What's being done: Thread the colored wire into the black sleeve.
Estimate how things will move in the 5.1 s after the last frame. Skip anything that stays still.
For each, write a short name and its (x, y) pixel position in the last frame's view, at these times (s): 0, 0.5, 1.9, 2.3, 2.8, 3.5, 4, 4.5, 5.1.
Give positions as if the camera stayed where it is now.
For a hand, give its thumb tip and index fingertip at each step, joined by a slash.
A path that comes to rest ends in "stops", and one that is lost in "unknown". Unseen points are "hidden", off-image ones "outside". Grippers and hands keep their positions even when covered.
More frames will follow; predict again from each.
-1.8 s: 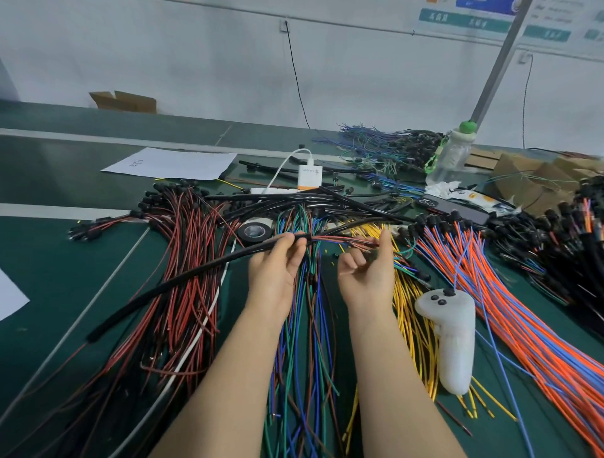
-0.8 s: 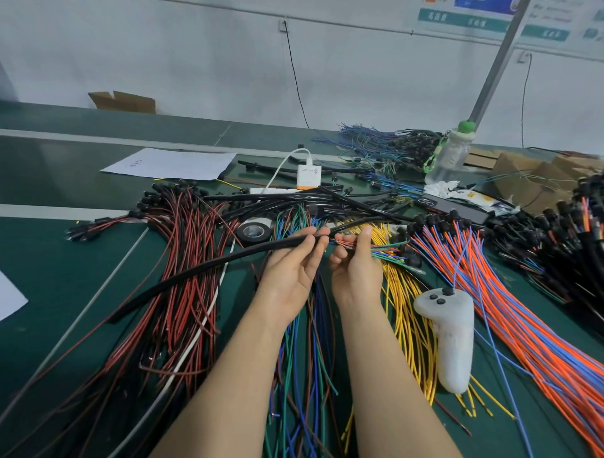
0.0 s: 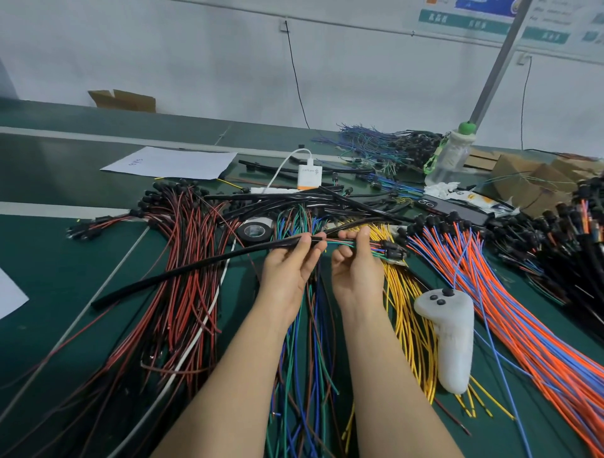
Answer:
black-sleeved wire harness: (243, 251) (243, 252) (231, 245) (353, 178) outside outside hidden hidden hidden
bundle of colored wires: hidden hidden hidden hidden hidden hidden hidden (191, 231) (249, 248)
left hand: (307, 236)/(318, 235) (308, 233)/(313, 227) (296, 229)/(313, 244) (351, 186)/(337, 191) unknown
right hand: (361, 226)/(346, 233) (364, 230)/(350, 233) (365, 226)/(351, 229) (431, 180)/(410, 167) outside outside (305, 241)/(309, 240) (238, 257)/(245, 259) (254, 265)/(258, 275)

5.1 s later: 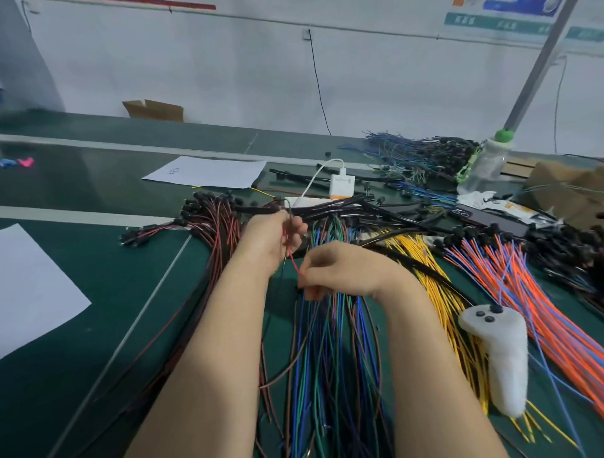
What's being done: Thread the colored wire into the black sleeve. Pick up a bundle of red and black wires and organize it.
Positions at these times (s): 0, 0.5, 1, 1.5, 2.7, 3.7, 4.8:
bundle of colored wires: (292, 260) (355, 226) (351, 254) (343, 276) (348, 269) (351, 278) (352, 278)
left hand: (285, 209)/(299, 216) (377, 162)/(394, 151) (353, 187)/(376, 185) (334, 253)/(346, 264) (349, 258)/(359, 268) (356, 261)/(359, 270) (353, 264)/(361, 276)
right hand: (299, 277)/(302, 287) (387, 209)/(364, 198) (339, 272)/(355, 272) (367, 244)/(370, 250) (358, 256)/(354, 256) (367, 255)/(368, 254) (367, 252)/(381, 242)

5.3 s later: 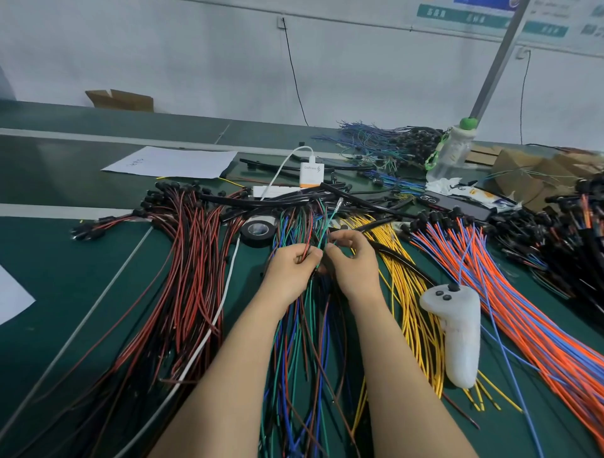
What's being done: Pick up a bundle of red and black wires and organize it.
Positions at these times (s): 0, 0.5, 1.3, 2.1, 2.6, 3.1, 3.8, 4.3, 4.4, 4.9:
bundle of colored wires: (317, 264) (319, 264) (315, 264) (299, 298) (300, 293) (286, 254) (502, 209) (444, 262) (442, 263) (394, 164)
left hand: (318, 248)/(326, 259) (320, 249)/(329, 261) (324, 236)/(327, 261) (314, 246)/(325, 256) (313, 250)/(331, 255) (278, 183)/(291, 191) (513, 114)/(513, 90) (464, 213)/(478, 214) (461, 213)/(473, 212) (387, 59)/(401, 71)
right hand: (327, 244)/(327, 237) (326, 242)/(325, 248) (328, 242)/(332, 238) (355, 266)/(363, 266) (346, 246)/(346, 260) (300, 244)/(310, 270) (451, 262)/(484, 265) (507, 210)/(501, 217) (485, 201)/(479, 206) (392, 137)/(358, 184)

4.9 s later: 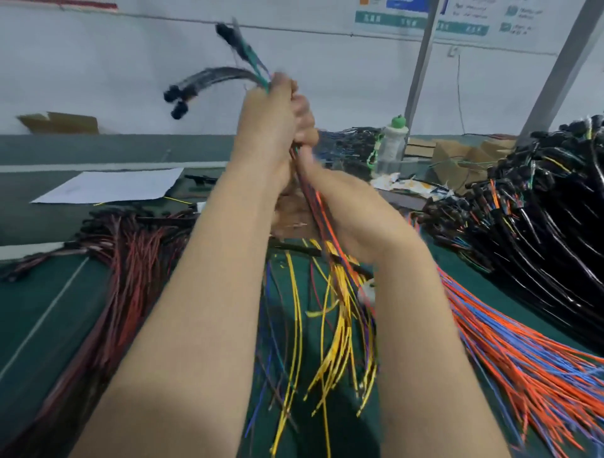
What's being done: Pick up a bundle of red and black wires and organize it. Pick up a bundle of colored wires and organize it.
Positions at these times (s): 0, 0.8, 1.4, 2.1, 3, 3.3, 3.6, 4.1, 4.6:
bundle of colored wires: (302, 175) (304, 227) (322, 249) (312, 247) (346, 248) stops
left hand: (285, 79)/(293, 91) (278, 240)/(288, 262) (268, 277)/(271, 280) (253, 252)/(260, 246) (277, 260)/(286, 270) (280, 271)/(283, 274) (275, 261)/(287, 263) (279, 263)/(286, 261) (277, 260)/(291, 252)
right hand: (292, 151)/(268, 196) (333, 173)/(317, 195) (325, 221)/(310, 240) (306, 222)/(285, 244) (342, 226)/(322, 243) (344, 228)/(324, 248) (346, 235)/(329, 247) (337, 235)/(324, 247) (339, 235)/(327, 244)

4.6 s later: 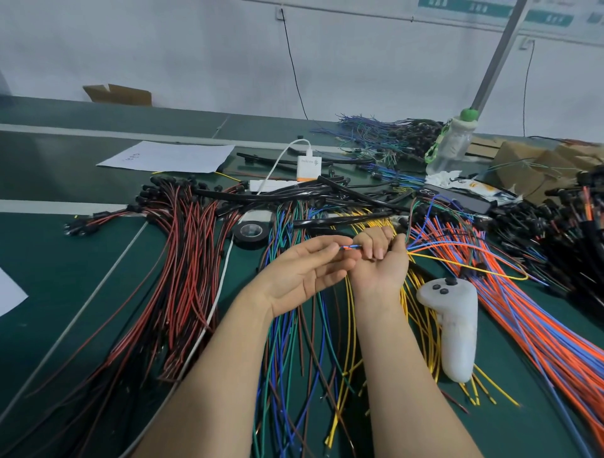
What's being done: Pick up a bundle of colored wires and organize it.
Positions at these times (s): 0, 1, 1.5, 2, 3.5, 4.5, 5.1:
black sleeve tube: (345, 219) (345, 219) (345, 219) (345, 219) (345, 219) (351, 201) (300, 201)
left hand: (338, 247)/(354, 240) (340, 253)/(341, 251) (344, 254)/(337, 257) (344, 256)/(346, 253) (351, 258)/(342, 259) (302, 201)/(306, 194) (199, 208)/(205, 208)
right hand: (399, 229)/(389, 236) (389, 222)/(379, 233) (384, 221)/(371, 234) (384, 223)/(371, 216) (389, 227)/(381, 230) (402, 229)/(383, 231) (411, 211)/(378, 215)

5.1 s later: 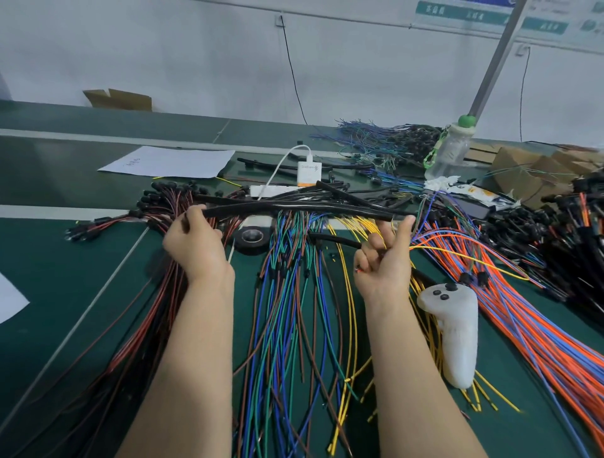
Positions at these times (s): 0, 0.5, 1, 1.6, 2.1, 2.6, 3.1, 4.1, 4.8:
bundle of colored wires: (417, 241) (398, 231) (392, 229) (422, 242) stops
black sleeve tube: (302, 207) (242, 210) (243, 242) (258, 243) stops
left hand: (201, 213)/(208, 214) (284, 208)/(284, 219) (314, 232)/(318, 235) (342, 248)/(348, 248) (347, 246)/(354, 251) (345, 246)/(350, 246) (347, 246)/(353, 251) (344, 240)/(350, 238) (350, 244)/(354, 242)
right hand: (411, 217)/(379, 221) (338, 227)/(340, 235) (329, 230)/(335, 243) (406, 225)/(396, 232) (415, 227)/(396, 231) (420, 224)/(396, 228) (423, 225)/(393, 227) (416, 219)/(388, 238) (419, 221)/(390, 237)

